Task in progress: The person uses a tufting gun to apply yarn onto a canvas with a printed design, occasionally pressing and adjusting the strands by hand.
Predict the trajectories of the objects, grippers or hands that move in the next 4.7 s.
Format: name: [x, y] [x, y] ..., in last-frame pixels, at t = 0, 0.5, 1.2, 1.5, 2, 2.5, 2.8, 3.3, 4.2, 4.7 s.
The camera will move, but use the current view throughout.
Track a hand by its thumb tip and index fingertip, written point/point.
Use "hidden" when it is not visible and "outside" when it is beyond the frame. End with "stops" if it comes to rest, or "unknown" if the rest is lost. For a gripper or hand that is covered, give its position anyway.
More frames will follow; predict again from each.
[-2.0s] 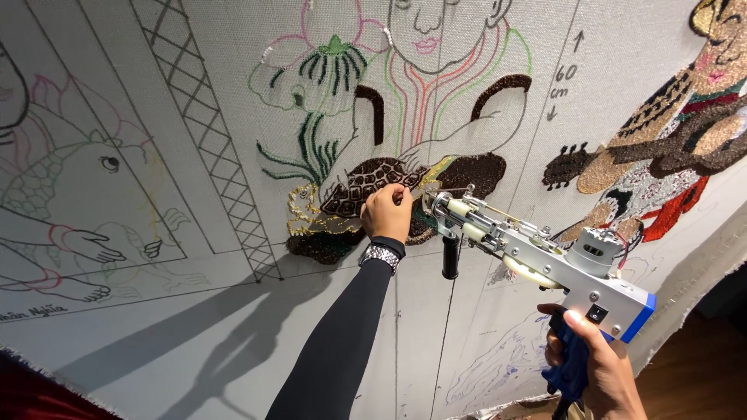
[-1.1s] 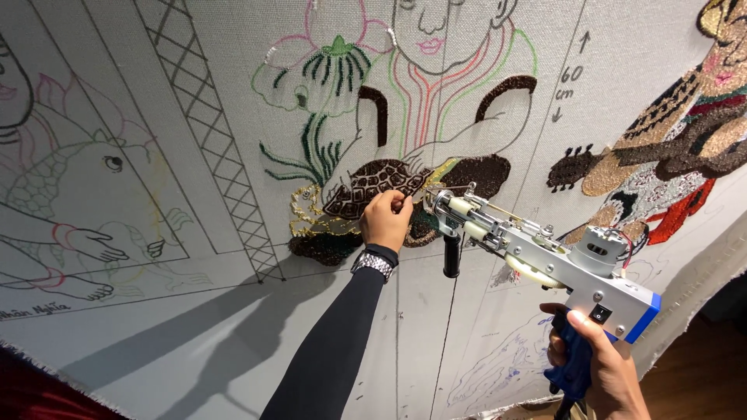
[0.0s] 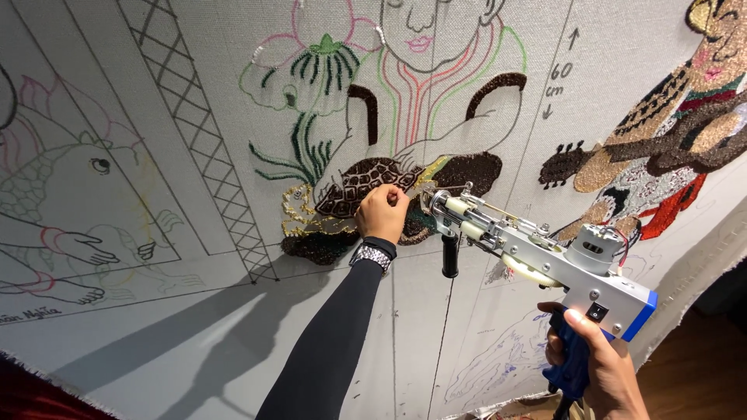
silver and blue tufting gun: [549, 262] [546, 263] [547, 260] [544, 262] [544, 257] [537, 252] [534, 249] [530, 249] [521, 243] [485, 244]
left hand: [401, 192]/[398, 197] [404, 201]/[396, 208] [406, 202]/[396, 208] [401, 191]/[397, 197] [411, 220]/[408, 215] [458, 239]/[455, 235] [456, 238]/[452, 245] [455, 242]/[449, 244] [452, 238]/[447, 240] [429, 224]/[421, 224]
right hand: [569, 313]/[549, 311] [567, 314]/[544, 310] [567, 312]/[543, 309] [564, 313]/[543, 310] [565, 309]/[541, 304] [559, 302]/[534, 299] [557, 298]/[531, 296] [552, 297]/[527, 296] [539, 289]/[519, 290] [483, 284]/[486, 291]

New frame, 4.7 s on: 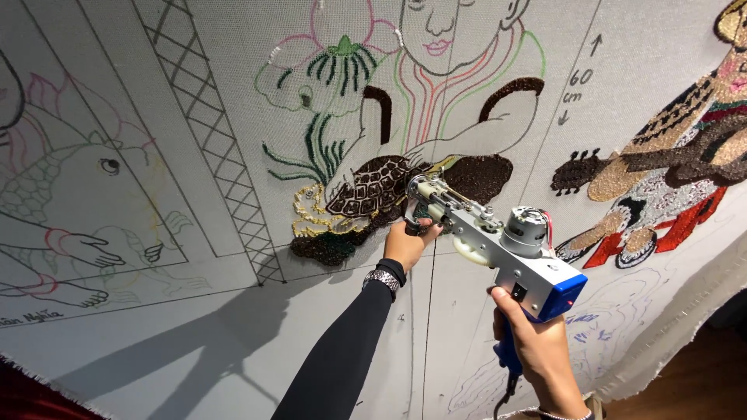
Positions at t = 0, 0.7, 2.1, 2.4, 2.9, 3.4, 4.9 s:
silver and blue tufting gun: [497, 251] [499, 253] [563, 263] [564, 260] [576, 265] [565, 275] [501, 318]
left hand: [439, 229]/[430, 229] [416, 229]/[415, 227] [476, 241]/[474, 242] [482, 243]/[477, 240] [489, 246]/[483, 243] [470, 247]/[471, 253] [411, 289]/[413, 293]
right hand: [497, 292]/[498, 299] [503, 292]/[479, 301] [589, 317]/[549, 315] [587, 312]/[548, 311] [601, 320]/[559, 316] [591, 328]/[553, 329] [513, 365]/[500, 365]

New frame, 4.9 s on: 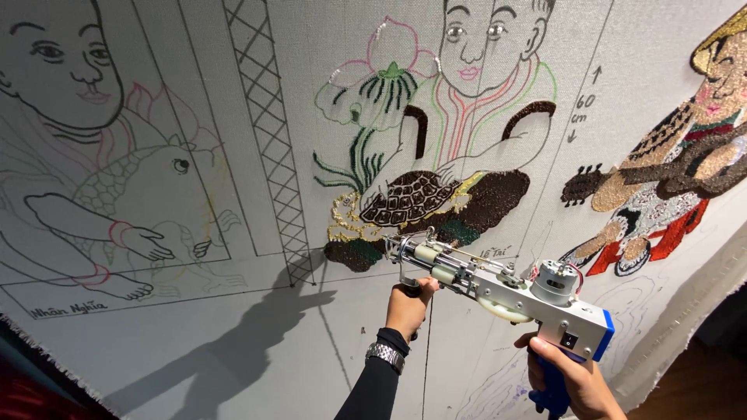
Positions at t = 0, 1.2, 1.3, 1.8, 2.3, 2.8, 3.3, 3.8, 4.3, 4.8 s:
silver and blue tufting gun: [521, 304] [514, 272] [515, 272] [513, 269] [503, 263] [474, 260] [475, 260] [478, 262] [498, 262] [530, 267]
left hand: [436, 282]/[437, 287] [443, 259]/[441, 266] [443, 259]/[441, 268] [442, 258]/[439, 265] [439, 254]/[435, 264] [422, 242]/[418, 257] [419, 237]/[417, 249] [422, 235]/[418, 249] [438, 247]/[438, 240] [453, 249]/[452, 255]
right hand: [536, 342]/[522, 346] [525, 312]/[511, 321] [525, 313]/[511, 322] [521, 309]/[507, 317] [511, 304]/[500, 312] [468, 298]/[471, 307] [467, 295]/[467, 306] [472, 295]/[470, 306] [504, 304]/[495, 307] [541, 311]/[520, 311]

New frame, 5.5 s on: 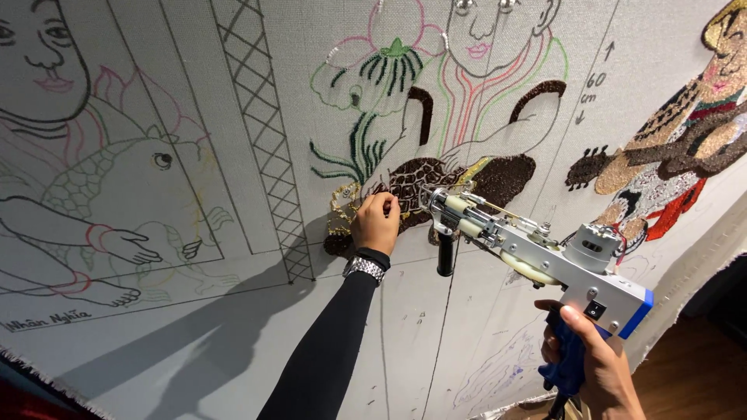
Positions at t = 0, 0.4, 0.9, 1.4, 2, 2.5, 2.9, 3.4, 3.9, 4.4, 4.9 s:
silver and blue tufting gun: [545, 261] [533, 259] [519, 260] [509, 257] [474, 255] [471, 254] [470, 257] [467, 255] [472, 253] [521, 258] [528, 262]
left hand: [396, 199]/[392, 201] [423, 243]/[421, 238] [445, 251]/[445, 258] [441, 251]/[439, 257] [416, 234]/[407, 243] [411, 232]/[408, 236] [406, 232]/[404, 236] [398, 231]/[386, 246] [400, 232]/[386, 247] [444, 248]/[438, 234] [448, 244]/[445, 231]
right hand: [565, 310]/[541, 308] [555, 307]/[531, 306] [537, 305]/[516, 306] [525, 300]/[508, 303] [475, 295]/[476, 300] [471, 293]/[469, 302] [468, 297]/[459, 307] [466, 288]/[449, 306] [474, 288]/[454, 304] [542, 308]/[509, 311] [549, 313]/[515, 311]

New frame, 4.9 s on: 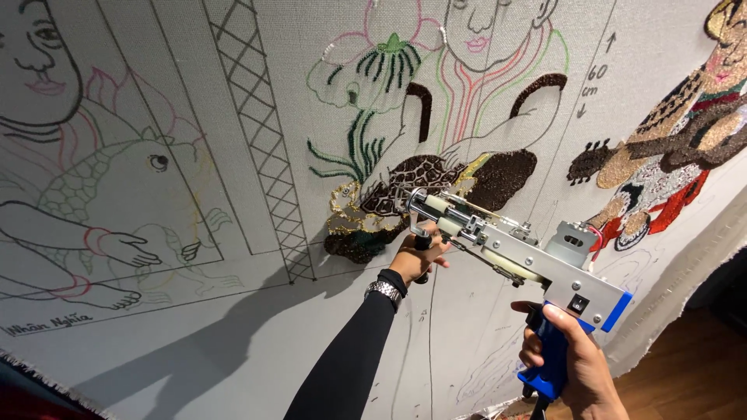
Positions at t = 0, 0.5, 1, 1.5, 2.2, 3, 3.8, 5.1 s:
silver and blue tufting gun: [529, 258] [541, 259] [531, 260] [520, 256] [467, 253] [466, 252] [477, 249] [455, 251]
left hand: [447, 241]/[444, 228] [457, 251]/[454, 256] [455, 248]/[453, 251] [448, 251]/[449, 254] [411, 234]/[406, 243] [405, 231]/[402, 235] [407, 229]/[392, 246] [387, 271]/[395, 273]
right hand: [550, 310]/[516, 308] [563, 310]/[532, 308] [554, 308]/[527, 308] [543, 301]/[527, 312] [467, 296]/[467, 300] [469, 293]/[464, 306] [481, 287]/[466, 304] [545, 266]/[487, 268]

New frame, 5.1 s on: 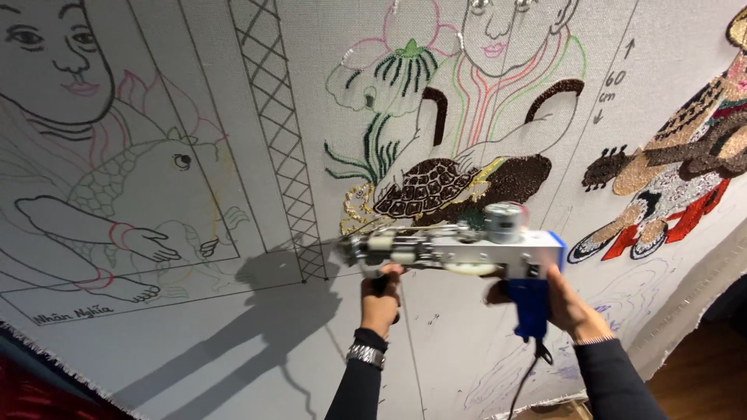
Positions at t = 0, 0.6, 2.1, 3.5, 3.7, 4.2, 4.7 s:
silver and blue tufting gun: [467, 252] [369, 287] [372, 301] [378, 310] [376, 308] [381, 315] [380, 319]
left hand: [397, 270]/[405, 272] [318, 315]/[326, 319] [325, 328]/[326, 339] [326, 333]/[328, 339] [326, 333]/[326, 340] [330, 332]/[331, 345] [327, 335]/[329, 350]
right hand: [558, 270]/[498, 271] [399, 201]/[408, 200] [402, 199]/[405, 201] [402, 199]/[405, 204] [407, 219]/[412, 221] [407, 241]/[406, 238] [428, 260]/[424, 271]

